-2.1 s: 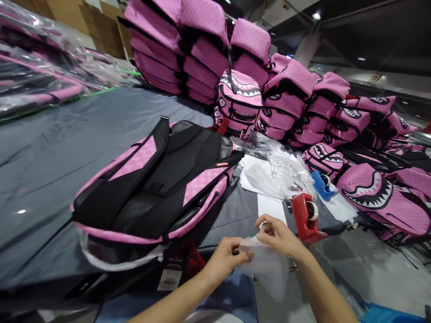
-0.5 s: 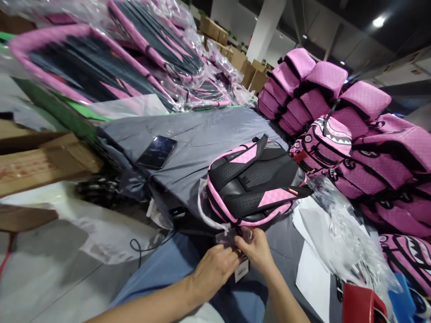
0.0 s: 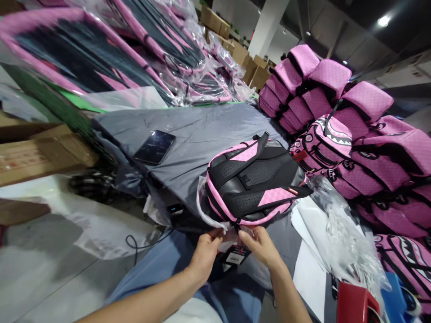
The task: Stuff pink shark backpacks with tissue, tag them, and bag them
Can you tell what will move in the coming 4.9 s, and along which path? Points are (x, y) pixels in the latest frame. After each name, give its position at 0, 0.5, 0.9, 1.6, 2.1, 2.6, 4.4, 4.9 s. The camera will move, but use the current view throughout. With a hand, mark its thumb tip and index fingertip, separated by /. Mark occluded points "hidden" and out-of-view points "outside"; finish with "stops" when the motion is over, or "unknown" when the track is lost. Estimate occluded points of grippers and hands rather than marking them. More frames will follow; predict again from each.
white tissue sleeve: (230, 240) (232, 244) (225, 243) (227, 250) (229, 250) (231, 249) (234, 252) (234, 252)
left hand: (230, 233)/(231, 231) (236, 229)/(233, 230) (230, 230)/(230, 234) (232, 232)/(229, 232) (235, 239)/(235, 239) (237, 233)/(240, 229) (238, 242)/(229, 243) (239, 241)/(232, 237)
right hand: (239, 234)/(236, 234) (246, 230)/(241, 229) (231, 240)/(228, 237) (239, 230)/(235, 232) (229, 237)/(229, 240) (240, 233)/(236, 240) (292, 281)/(286, 290) (241, 233)/(240, 240)

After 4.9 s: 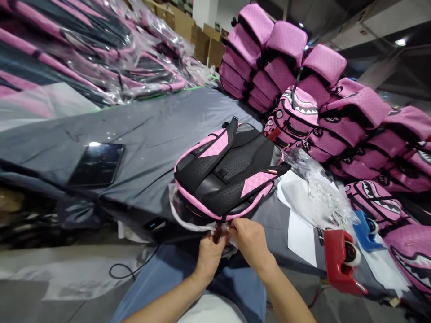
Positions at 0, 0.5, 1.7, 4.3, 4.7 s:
pink and black backpack: (228, 172) (228, 172) (228, 172) (239, 177) (234, 174)
white tissue sleeve: (228, 242) (227, 246) (207, 239) hidden hidden
left hand: (230, 231)/(223, 230) (227, 226)/(226, 229) (196, 242)/(199, 235) (200, 132)/(197, 136) (188, 125)/(188, 136)
right hand: (231, 224)/(231, 230) (235, 225)/(232, 231) (212, 231)/(216, 230) (200, 140)/(208, 144) (203, 141)/(204, 147)

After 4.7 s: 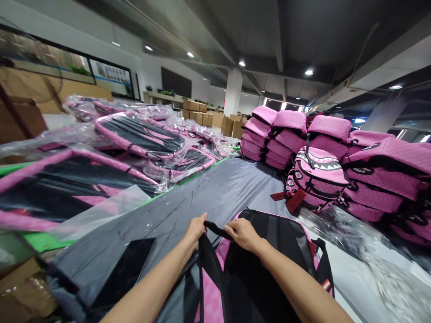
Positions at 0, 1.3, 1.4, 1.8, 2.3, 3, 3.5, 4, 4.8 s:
pink and black backpack: (259, 274) (270, 287) (269, 287) (284, 306) outside (264, 307) (268, 287) outside (254, 290)
left hand: (212, 208)/(211, 219) (298, 237)/(302, 233) (303, 244)/(308, 242) (305, 250)/(308, 247) (327, 266)/(319, 279) unknown
right hand: (225, 226)/(225, 232) (310, 222)/(313, 232) (309, 223)/(312, 229) (336, 257)/(338, 259) (343, 252)/(341, 244) (280, 224)/(283, 215) (280, 234)/(281, 221) (283, 263)/(282, 250) (284, 233)/(281, 222)

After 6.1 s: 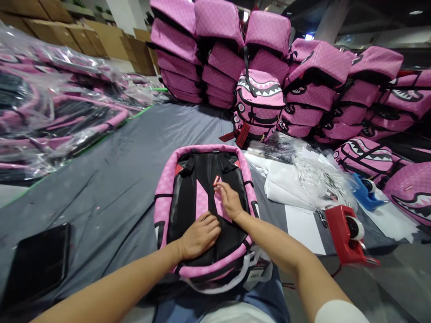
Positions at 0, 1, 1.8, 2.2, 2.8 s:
pink and black backpack: (205, 208) (208, 229) (207, 211) (206, 210) (190, 227)
clear plastic bag: hidden hidden (266, 158) (275, 153) (237, 188)
left hand: (216, 233)/(219, 235) (221, 237)/(220, 209) (220, 209)/(222, 188) (222, 207)/(223, 187) (209, 204)/(220, 204)
right hand: (219, 193)/(212, 189) (226, 198)/(225, 186) (262, 161)/(264, 163) (280, 142)/(282, 144) (221, 205)/(221, 210)

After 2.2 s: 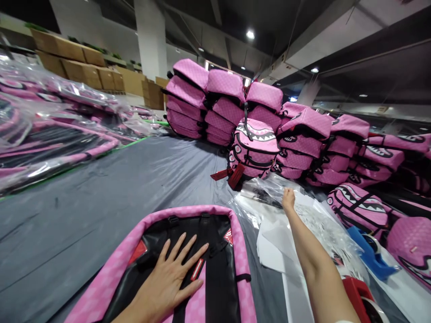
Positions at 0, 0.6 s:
pink and black backpack: (175, 289) outside
clear plastic bag: (269, 197) (225, 261)
left hand: (199, 280)/(206, 246) (178, 300)/(196, 288)
right hand: (275, 186)/(277, 188) (196, 295)/(196, 300)

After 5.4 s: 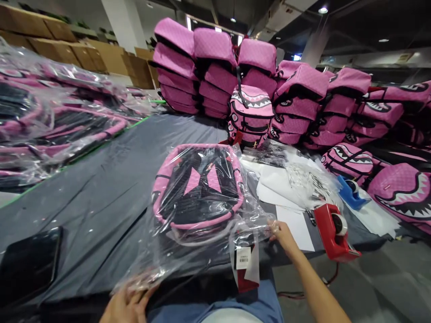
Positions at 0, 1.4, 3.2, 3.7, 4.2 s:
clear plastic bag: (199, 220) (203, 210) (205, 223) (199, 238) (213, 231)
right hand: (265, 222)/(264, 228) (261, 251)/(264, 228) (287, 252)/(289, 255) (294, 266)/(293, 256) (277, 238)/(281, 245)

